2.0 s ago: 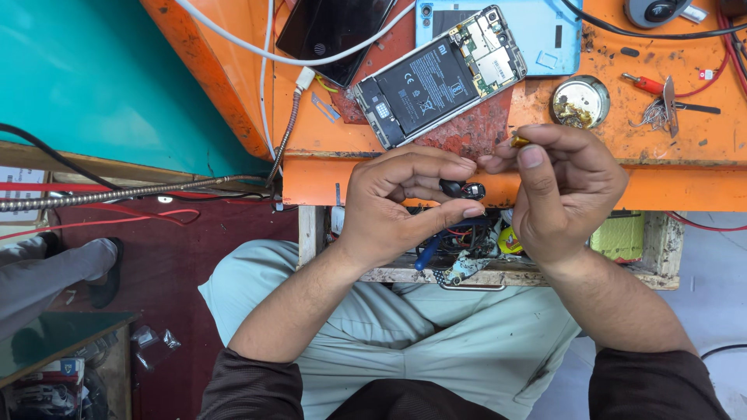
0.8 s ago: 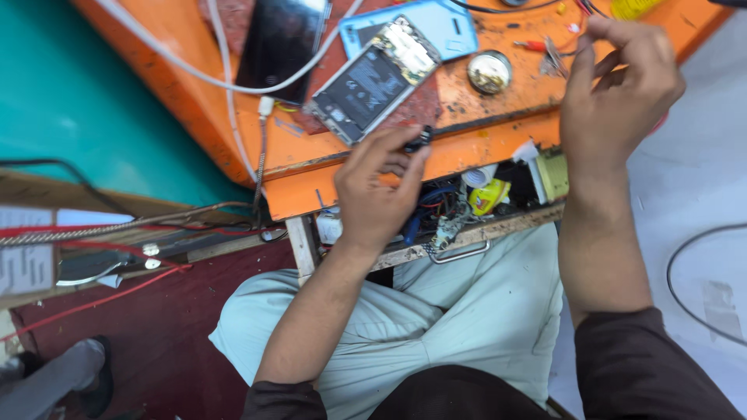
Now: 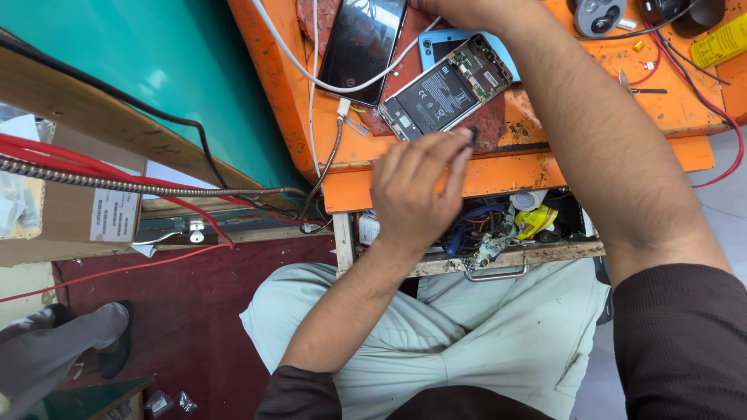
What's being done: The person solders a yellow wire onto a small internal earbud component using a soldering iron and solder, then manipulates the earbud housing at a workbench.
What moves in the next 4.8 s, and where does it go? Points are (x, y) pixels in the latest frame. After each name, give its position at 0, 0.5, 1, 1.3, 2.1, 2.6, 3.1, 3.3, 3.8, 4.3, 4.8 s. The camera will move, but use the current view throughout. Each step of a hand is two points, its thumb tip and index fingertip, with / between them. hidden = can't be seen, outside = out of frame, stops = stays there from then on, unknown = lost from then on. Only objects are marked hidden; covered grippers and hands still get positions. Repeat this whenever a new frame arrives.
black earbud: (470, 135) (430, 108) (467, 133) stops
tiny yellow battery with wires: hidden (485, 148) (526, 214) (524, 208) (505, 206) (515, 207) (516, 210) (511, 206) (511, 203) (510, 210) (511, 209)
left hand: (466, 152)/(467, 134) (435, 126)/(427, 92) (511, 218)/(517, 196) (513, 212)/(515, 197) (501, 215)/(495, 210) (508, 217)/(504, 204) (513, 212)/(506, 202) (508, 209)/(506, 206) (509, 211)/(506, 201) (507, 212)/(503, 205) (509, 214)/(505, 208)
right hand: outside/(431, 8) (502, 148)/(484, 123) (526, 219)/(534, 217) (525, 212)/(552, 225) (512, 217)/(534, 224) (509, 211)/(533, 223) (518, 216)/(542, 218) (522, 216)/(542, 205) (516, 214)/(540, 202) (514, 218)/(536, 218) (516, 217)/(537, 214)

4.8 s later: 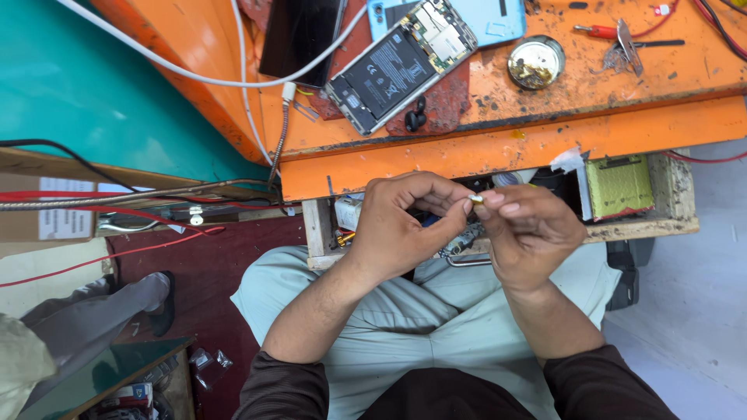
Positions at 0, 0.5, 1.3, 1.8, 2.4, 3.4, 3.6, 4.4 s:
tiny yellow battery with wires: (476, 199) (476, 204) (483, 198) (481, 202) hidden (509, 199) (519, 198) (496, 220)
left hand: (468, 208)/(466, 200) (469, 213)/(461, 202) (472, 207)/(472, 193) (473, 203)/(475, 194) (474, 197)/(471, 189) (400, 203)/(399, 213) (402, 205)/(390, 214) (428, 280)/(420, 238)
right hand: (486, 207)/(509, 205) (487, 208)/(506, 206) (490, 204)/(511, 197) (488, 205)/(496, 197) (489, 202)/(498, 189) (513, 210)/(520, 193) (529, 210)/(534, 191) (506, 232)/(513, 215)

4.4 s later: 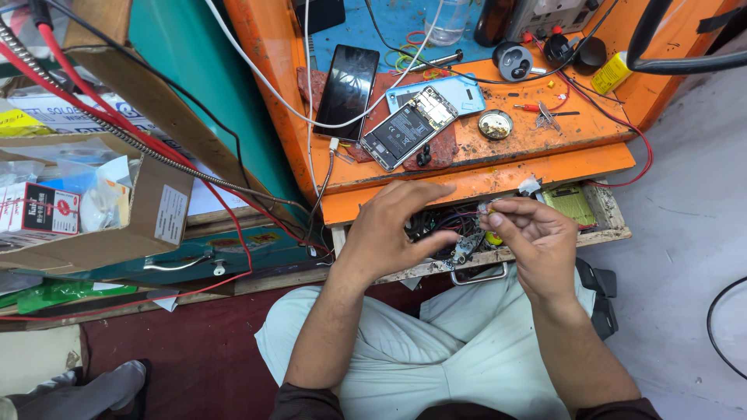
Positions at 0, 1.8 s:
tiny yellow battery with wires: (487, 210) (420, 157)
left hand: (452, 236)/(443, 208) (420, 166)/(414, 156)
right hand: (495, 217)/(497, 204) outside

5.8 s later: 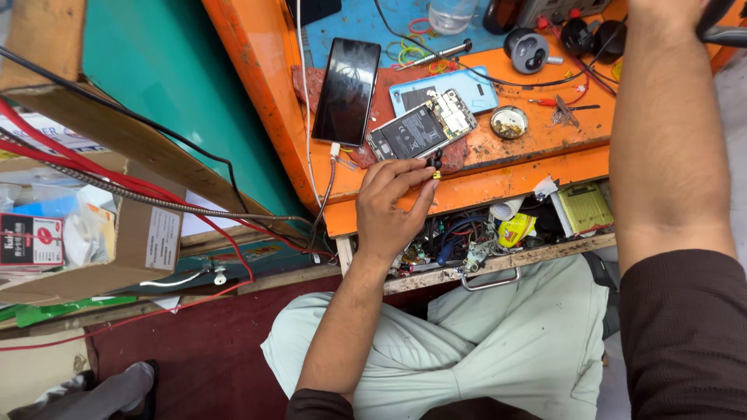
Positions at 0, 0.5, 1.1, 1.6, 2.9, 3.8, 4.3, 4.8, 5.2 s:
tiny yellow battery with wires: (437, 174) (433, 180) (435, 182) (448, 183) stops
yellow-handled soldering iron: hidden hidden hidden (602, 256) (506, 234) (498, 236) (500, 237) stops
left hand: (433, 182)/(430, 171) (430, 187)/(428, 177) (431, 191)/(427, 180) (442, 191)/(441, 179) (447, 188)/(440, 182) (447, 186)/(440, 181) (445, 186)/(440, 180) stops

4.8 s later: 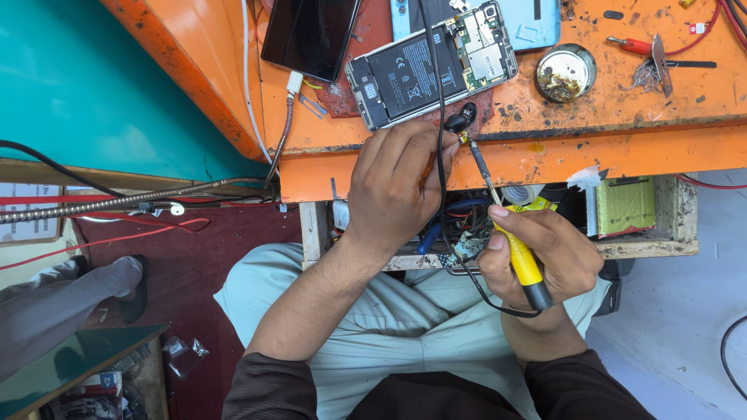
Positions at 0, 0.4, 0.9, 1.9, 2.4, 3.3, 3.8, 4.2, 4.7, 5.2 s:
black earbud: (461, 118) (461, 118) (461, 118) (461, 118) (461, 118) (461, 118) (461, 118) (461, 118) (461, 118) (487, 121)
tiny yellow battery with wires: (463, 136) (465, 137) (465, 135) (468, 137) (468, 137) (466, 136) (474, 131) (471, 133) (470, 133) (483, 142)
yellow-handled soldering iron: (514, 238) (520, 239) (512, 237) (533, 225) (527, 224) (525, 222) (569, 223) (580, 227) (585, 202) (561, 142)
left hand: (453, 146)/(446, 137) (447, 149)/(447, 138) (456, 148)/(448, 139) (454, 161)/(453, 146) (453, 161)/(450, 148) (467, 155)/(450, 153) (472, 144)/(454, 142) (469, 150)/(446, 149) (414, 171)/(415, 161) (476, 152)/(483, 127)
right hand: (495, 232)/(500, 204) (501, 231)/(507, 204) (494, 233)/(499, 207) (528, 225)/(539, 212) (519, 222)/(531, 210) (518, 220)/(527, 207) (563, 230)/(582, 215) (581, 235)/(603, 218) (564, 238)/(576, 205) (484, 156)/(542, 133)

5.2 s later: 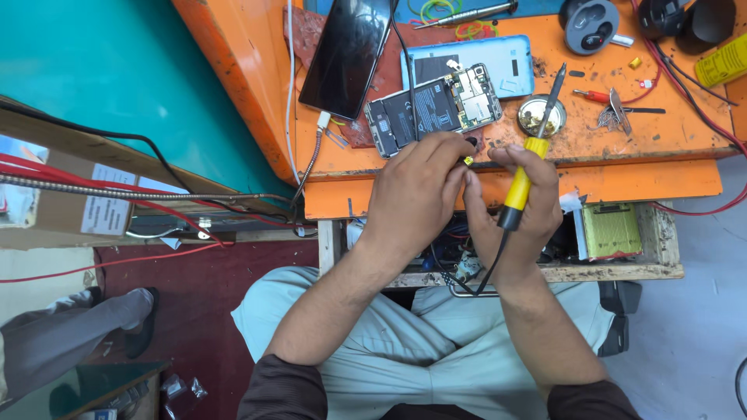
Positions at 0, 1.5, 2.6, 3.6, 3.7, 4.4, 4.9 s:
black earbud: (470, 144) (439, 167) (445, 182) (443, 182) (442, 183) (434, 168) (430, 165)
tiny yellow battery with wires: (468, 160) hidden hidden hidden hidden (452, 144) (442, 146)
yellow-handled soldering iron: (531, 157) (661, 132) (534, 214) (552, 222) (587, 224) (505, 151) (528, 132)
left hand: (463, 168)/(466, 146) (433, 187)/(430, 162) (439, 200)/(441, 175) (438, 198)/(436, 173) (437, 197)/(435, 172) (431, 183)/(432, 157) (426, 177)/(429, 149)
right hand: (470, 173)/(514, 150) (581, 153)/(633, 146) (501, 224)/(505, 221) (505, 221)/(523, 224) (505, 212)/(544, 218) (463, 155)/(481, 151) (465, 160)/(505, 143)

